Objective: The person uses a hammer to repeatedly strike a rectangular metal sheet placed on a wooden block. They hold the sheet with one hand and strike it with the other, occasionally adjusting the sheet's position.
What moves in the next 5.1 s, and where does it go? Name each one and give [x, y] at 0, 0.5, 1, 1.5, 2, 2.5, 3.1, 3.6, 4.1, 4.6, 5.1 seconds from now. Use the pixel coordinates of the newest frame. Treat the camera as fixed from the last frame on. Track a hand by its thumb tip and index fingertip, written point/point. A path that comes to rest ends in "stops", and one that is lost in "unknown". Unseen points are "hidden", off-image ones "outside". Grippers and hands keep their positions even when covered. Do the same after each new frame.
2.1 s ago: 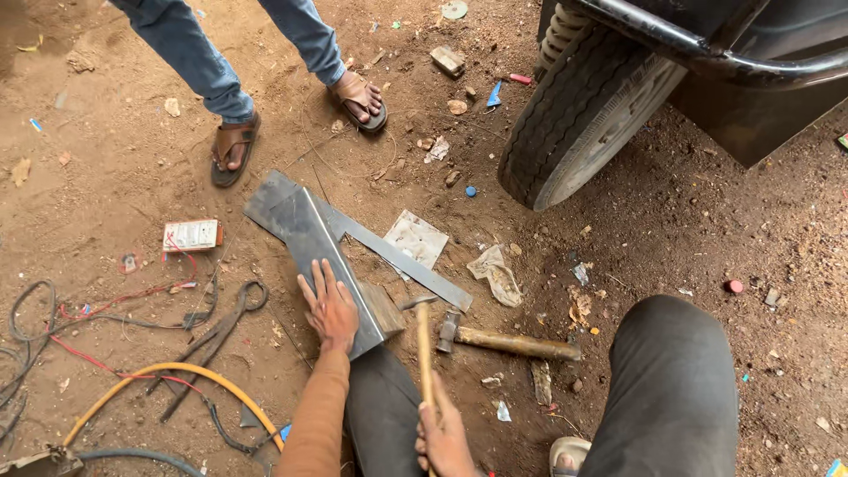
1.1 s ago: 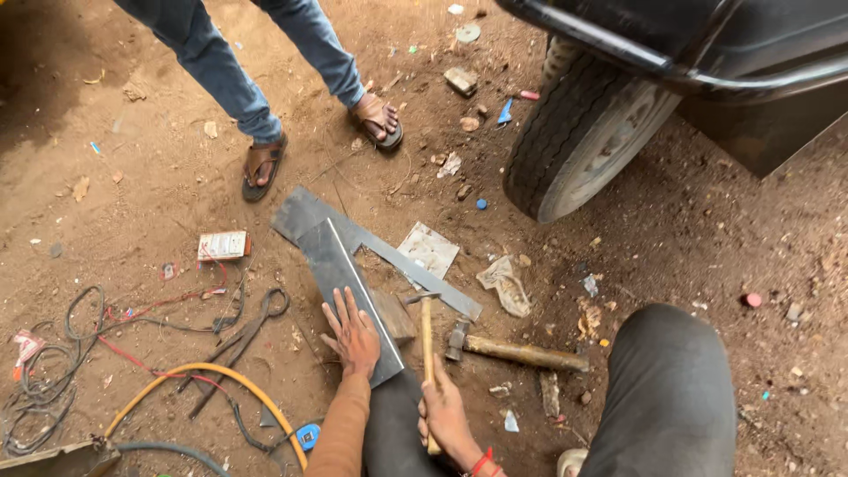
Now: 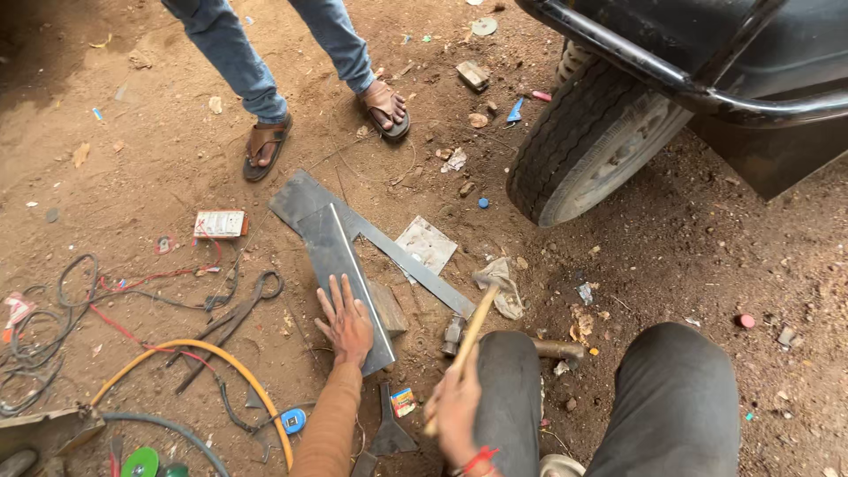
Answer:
rectangular metal sheet with bent edge: [346, 286] [345, 285] [356, 308] [365, 331] [365, 327] [361, 326] [359, 323] [356, 320] [355, 311] [363, 326] [368, 364]
small hammer with light wooden handle: [465, 347] [417, 366] [438, 354] [447, 356] [468, 328] [460, 331] [480, 331] [445, 356] [405, 364] [419, 359] [429, 365]
left hand: [356, 302]/[341, 274] [357, 303]/[342, 276] [371, 323]/[351, 296] [351, 270]/[331, 250] [350, 273]/[338, 248] [347, 274]/[335, 250] [345, 272]/[334, 248] [342, 273]/[329, 251] [337, 262]/[324, 243] [342, 273]/[326, 253] [348, 288]/[339, 261]
right hand: [444, 370]/[462, 343] [413, 392]/[426, 361] [434, 379]/[445, 350] [440, 378]/[454, 351] [454, 346]/[471, 321] [449, 352]/[466, 329] [448, 363]/[475, 337] [432, 373]/[454, 346] [404, 383]/[419, 347] [406, 381]/[423, 349] [417, 382]/[436, 352]

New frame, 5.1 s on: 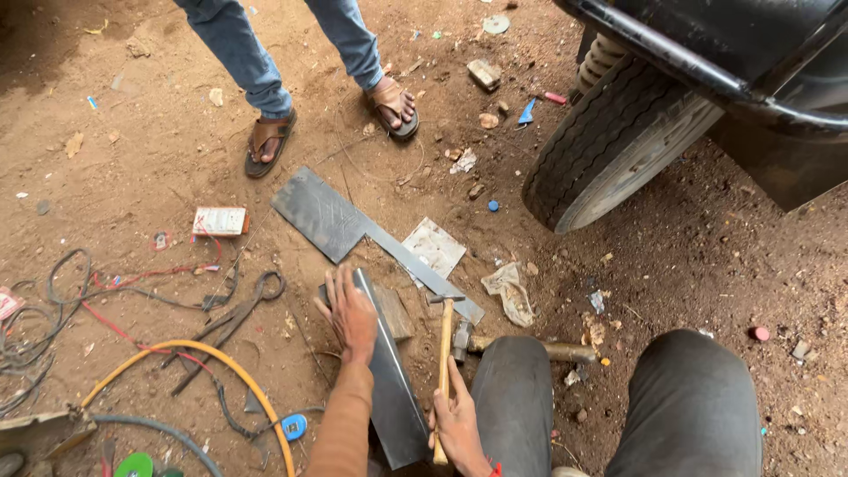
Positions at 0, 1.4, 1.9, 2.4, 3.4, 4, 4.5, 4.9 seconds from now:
small hammer with light wooden handle: [444, 371] [407, 367] [418, 378] [446, 355] [477, 365] [456, 373] [410, 356] [408, 359]
left hand: [359, 289]/[349, 261] [352, 277]/[332, 254] [352, 270]/[335, 247] [354, 268]/[338, 244] [352, 265]/[338, 243] [339, 291]/[301, 292] [341, 289]/[337, 273] [340, 290]/[335, 275]
right hand: [432, 390]/[450, 358] [425, 369]/[439, 339] [416, 382]/[430, 350] [433, 368]/[449, 338] [457, 385]/[477, 358] [446, 382]/[461, 356] [415, 365]/[431, 337] [415, 365]/[425, 342]

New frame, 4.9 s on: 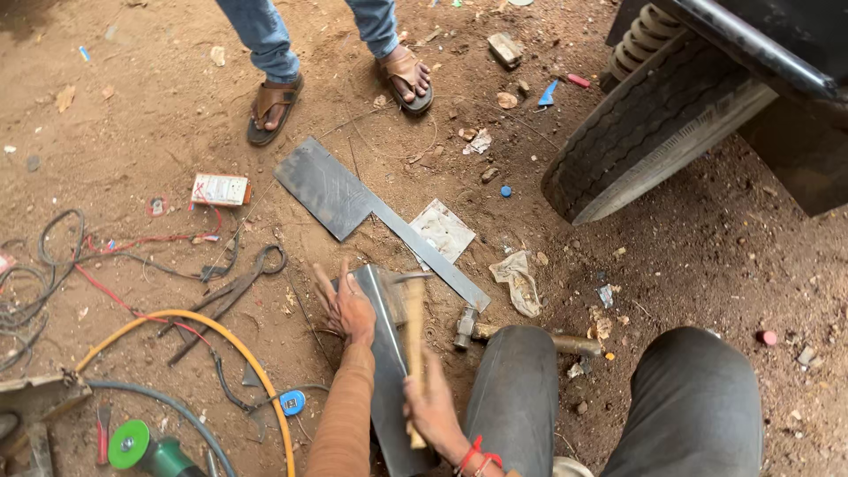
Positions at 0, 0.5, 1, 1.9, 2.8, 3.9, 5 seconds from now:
rectangular metal sheet with bent edge: [386, 368] [388, 371] [386, 374] [343, 374] [379, 471] [390, 460] [350, 366]
small hammer with light wooden handle: [415, 351] [452, 350] [433, 362] [457, 352] stops
left hand: [349, 277]/[345, 260] [346, 274]/[349, 262] [347, 275]/[341, 259] [259, 316]/[270, 296] outside/[400, 471] outside [351, 399]/[361, 401]
right hand: [427, 361]/[438, 337] [435, 373]/[448, 342] [427, 384]/[435, 350] [390, 449]/[408, 434] outside [390, 402]/[381, 405] [384, 363]/[383, 364]

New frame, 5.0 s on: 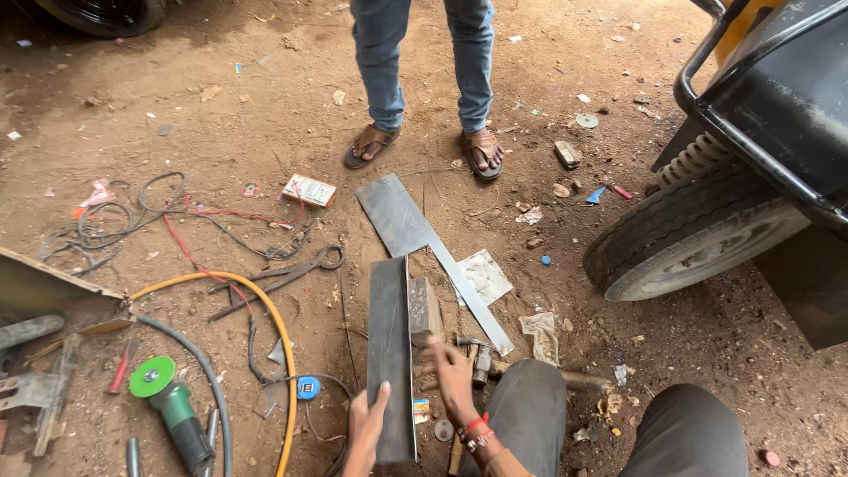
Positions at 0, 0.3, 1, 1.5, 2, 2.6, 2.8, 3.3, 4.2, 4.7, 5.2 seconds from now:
rectangular metal sheet with bent edge: [391, 358] [406, 333] [401, 314] [399, 303] [396, 297] [402, 278] [404, 284] [401, 270] [400, 366] [399, 365] [401, 331]
small hammer with light wooden handle: [466, 382] [467, 377] [479, 347] [468, 329] [502, 323] [496, 330] [449, 343] [467, 345] [472, 332] [445, 330] [449, 331]
left hand: [385, 386]/[389, 395] [401, 358]/[400, 365] [397, 334]/[396, 340] [396, 321]/[392, 328] [394, 317]/[392, 323] [400, 296]/[393, 303] [403, 289]/[390, 294] [399, 283]/[390, 290] [399, 397]/[390, 396] [395, 392]/[388, 396] [396, 351]/[391, 356]
right hand: [429, 353]/[426, 357] [448, 376]/[453, 385] [466, 365]/[463, 364] [458, 357]/[469, 336] [484, 353]/[505, 331] [475, 361]/[492, 335] [450, 367]/[461, 338] [457, 381]/[472, 356] [471, 367]/[485, 343] [450, 357]/[458, 328] [455, 361]/[462, 334]

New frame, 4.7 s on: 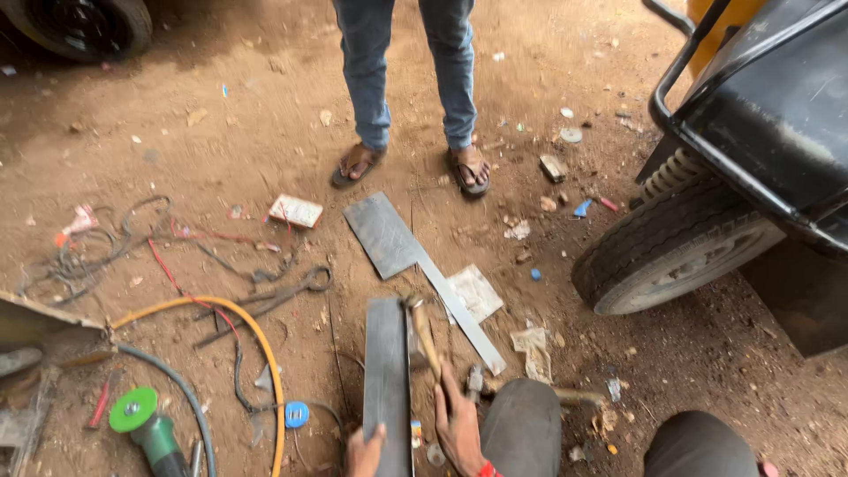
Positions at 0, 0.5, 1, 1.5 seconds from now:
rectangular metal sheet with bent edge: [387, 391] [389, 355] [387, 311] [386, 284]
small hammer with light wooden handle: [432, 358] [436, 358] [438, 351] [450, 359]
left hand: [383, 420]/[376, 424] [383, 377]/[379, 381] [383, 327]/[380, 332] [384, 301]/[378, 309]
right hand: [438, 385]/[445, 354] [443, 388]/[450, 360] [444, 390]/[451, 364] [454, 405]/[463, 383]

